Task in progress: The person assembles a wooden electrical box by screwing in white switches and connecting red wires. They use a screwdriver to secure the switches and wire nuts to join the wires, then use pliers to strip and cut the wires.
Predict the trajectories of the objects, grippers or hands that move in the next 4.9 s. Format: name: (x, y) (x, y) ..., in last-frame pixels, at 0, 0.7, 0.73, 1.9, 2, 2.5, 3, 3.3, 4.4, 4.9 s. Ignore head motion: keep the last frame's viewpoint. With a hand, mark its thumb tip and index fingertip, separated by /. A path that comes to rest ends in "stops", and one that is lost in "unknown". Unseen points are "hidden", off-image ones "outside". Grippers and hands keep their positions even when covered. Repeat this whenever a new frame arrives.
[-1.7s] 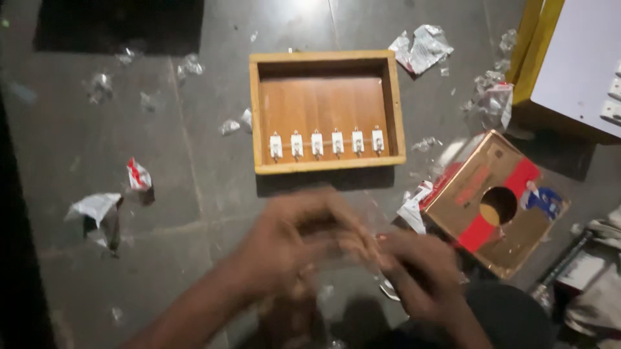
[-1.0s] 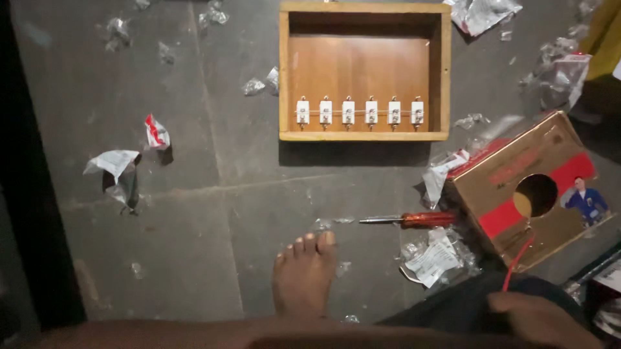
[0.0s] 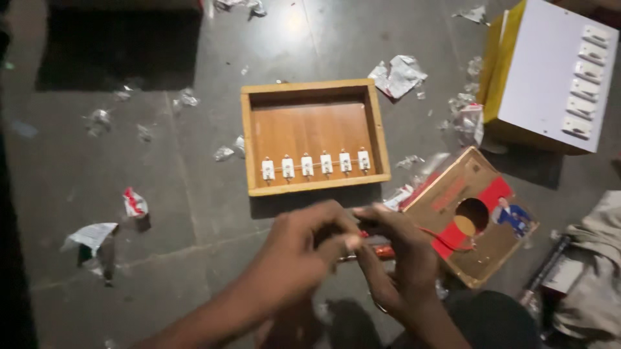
red-handled screwdriver: (378, 253) (378, 253) (378, 253) (378, 253) (378, 253) (378, 253) (378, 253) (378, 253) (399, 224) (402, 177)
red wire (first length): (365, 235) (349, 211) (348, 211) (357, 203) (359, 206) (352, 207) (360, 207) (360, 210) (344, 227) (346, 232)
left hand: (356, 241)/(354, 241) (335, 181)/(344, 174) (336, 180)/(345, 172) (346, 164)/(360, 150) (347, 162)/(360, 149) (350, 161)/(361, 149) (354, 163)/(356, 153) (361, 167)/(360, 159) (336, 159)/(339, 155) (343, 164)/(340, 162)
right hand: (364, 248)/(384, 219) (365, 193)/(366, 185) (366, 187)/(363, 185) (380, 168)/(389, 159) (383, 169)/(381, 169) (380, 167)/(369, 163) (387, 167)/(377, 161) (383, 167)/(374, 165) (400, 233)/(396, 215) (414, 188)/(415, 173)

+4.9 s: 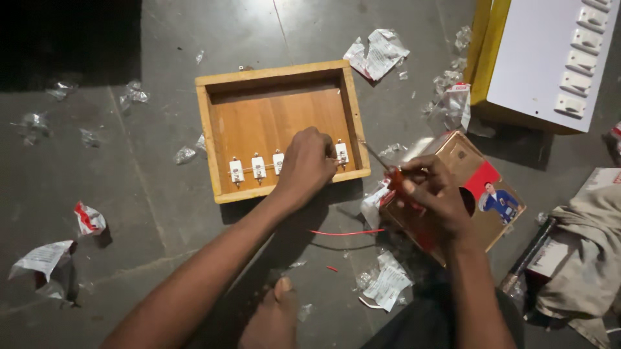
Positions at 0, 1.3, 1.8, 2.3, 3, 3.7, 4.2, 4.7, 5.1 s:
red-handled screwdriver: (394, 175) (387, 137) (374, 142) (366, 147) (357, 146) (356, 149) (345, 153) stops
right hand: (407, 188)/(408, 171) (394, 135)/(432, 118) (379, 146)/(414, 128) (372, 147)/(407, 128) (373, 147)/(402, 135) (367, 152)/(397, 138) (355, 151)/(383, 141) (349, 155)/(386, 148) (357, 145)/(386, 133)

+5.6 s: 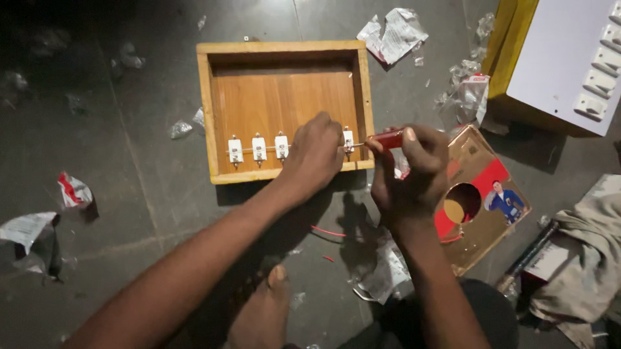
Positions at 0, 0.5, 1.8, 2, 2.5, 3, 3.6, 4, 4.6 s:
wooden switch box: (285, 111) (285, 111) (301, 118) (300, 117) (303, 118) (324, 113) (319, 105) (326, 95) (321, 89)
red-handled screwdriver: (380, 141) (380, 141) (399, 150) (396, 151) (396, 150) (407, 161) (395, 150) (410, 151) (443, 110)
red wire (first length): (328, 232) (327, 233) (297, 198) (297, 198) (297, 198) (297, 198) (297, 198) (297, 198) (351, 226)
left hand: (336, 147)/(334, 144) (335, 145)/(333, 144) (380, 173)/(364, 185) (383, 158)/(375, 172) (381, 170)/(368, 182) (392, 183)/(369, 202) (385, 170)/(372, 181) (379, 168)/(367, 185) (362, 177)/(356, 145)
right hand: (372, 138)/(406, 132) (367, 139)/(405, 136) (464, 208)/(421, 157) (420, 171)/(417, 153) (421, 176)/(403, 154) (449, 216)/(398, 163) (478, 204)/(413, 150) (429, 172)/(418, 148) (431, 122)/(441, 109)

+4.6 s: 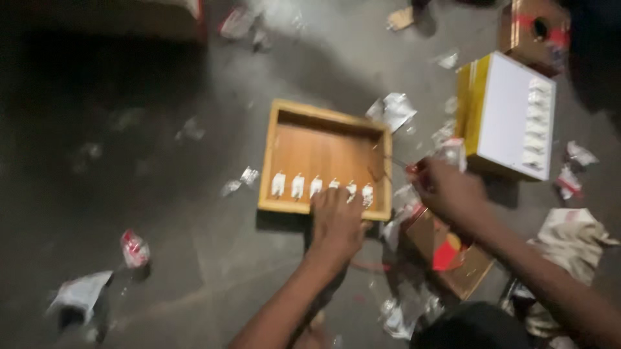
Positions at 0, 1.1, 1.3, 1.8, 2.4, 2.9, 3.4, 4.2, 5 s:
wooden switch box: (327, 161) (312, 106) (312, 123) stops
red-handled screwdriver: (412, 171) (380, 156) stops
red wire (first length): (367, 269) (346, 217) (344, 225) (348, 211) (337, 220) (326, 217) (392, 235) (364, 224) (336, 204)
left hand: (369, 227)/(363, 201) (356, 159)/(348, 141) (416, 179)/(415, 153) (377, 306)/(399, 287) (362, 289)/(357, 279) (353, 282)/(355, 279) (412, 298)/(436, 291) (410, 273)/(405, 263) (385, 268)/(386, 261)
right hand: (412, 180)/(416, 171) (389, 293)/(393, 275) (373, 280)/(381, 262) (401, 282)/(413, 278) (378, 306)/(383, 300) (374, 300)/(377, 301) (435, 314)/(437, 306) (417, 249)/(409, 246) (448, 206)/(437, 205)

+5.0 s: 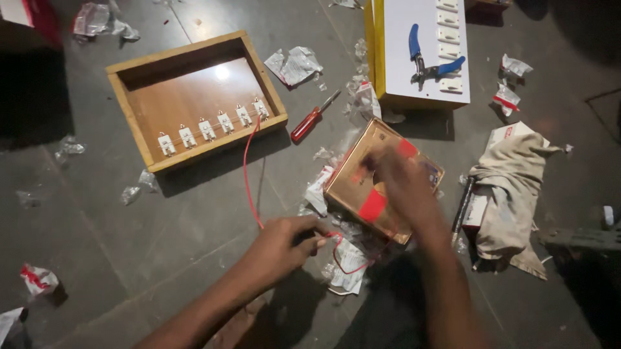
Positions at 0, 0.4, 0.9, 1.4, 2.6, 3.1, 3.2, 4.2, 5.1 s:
blue-handled wire cutters: (427, 63) (416, 62) (356, 175) (296, 226) (304, 235) (298, 257) (298, 256) (294, 240) (294, 244)
red wire (first length): (248, 189) (249, 168) (217, 188) (214, 191) (206, 202) (211, 210) stops
red wire (remaining coil lead): hidden hidden hidden hidden hidden (354, 272) (357, 272) (291, 268) (290, 270)
left hand: (321, 242)/(324, 233) (323, 245)/(323, 241) (297, 224)/(293, 222) (285, 209)/(282, 206) (292, 234)/(292, 222) (302, 263)/(302, 213) (318, 241)/(306, 216) (279, 228)/(278, 220) (286, 241)/(276, 233)
right hand: (379, 157)/(372, 159) (426, 83)/(431, 74) (351, 172)/(348, 163) (288, 231)/(290, 225) (297, 240)/(299, 230) (298, 277)/(290, 255) (293, 289)/(283, 271) (299, 250)/(295, 230) (307, 256)/(295, 236)

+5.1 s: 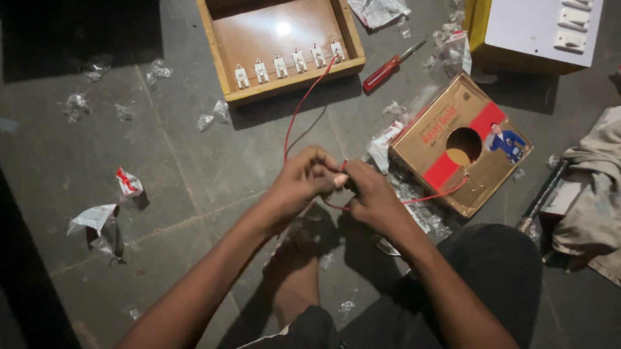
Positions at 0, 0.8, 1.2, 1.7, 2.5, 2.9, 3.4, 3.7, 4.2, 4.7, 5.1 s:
blue-handled wire cutters: (349, 182) (340, 155) (333, 150) stops
red wire (remaining coil lead): (340, 207) (330, 204) (325, 195) (322, 188) (332, 187) (338, 190) (344, 193) (348, 194) (345, 195) (332, 134) (338, 146)
left hand: (341, 178)/(332, 169) (337, 180)/(311, 180) (314, 171)/(316, 164) (315, 166)/(320, 157) (317, 164)/(333, 152) (327, 160)/(338, 151) (322, 159)/(327, 149) (334, 160)/(336, 153) (327, 154)/(329, 148) (291, 88)/(291, 84) (291, 101)/(294, 97)
right hand: (355, 199)/(347, 177) (342, 180)/(338, 143) (333, 176)/(333, 175) (339, 165)/(334, 175) (350, 162)/(342, 173) (357, 163)/(347, 162) (356, 159)/(341, 157) (354, 155)/(349, 157) (341, 147)/(346, 147) (382, 114)/(372, 77) (391, 72)/(391, 53)

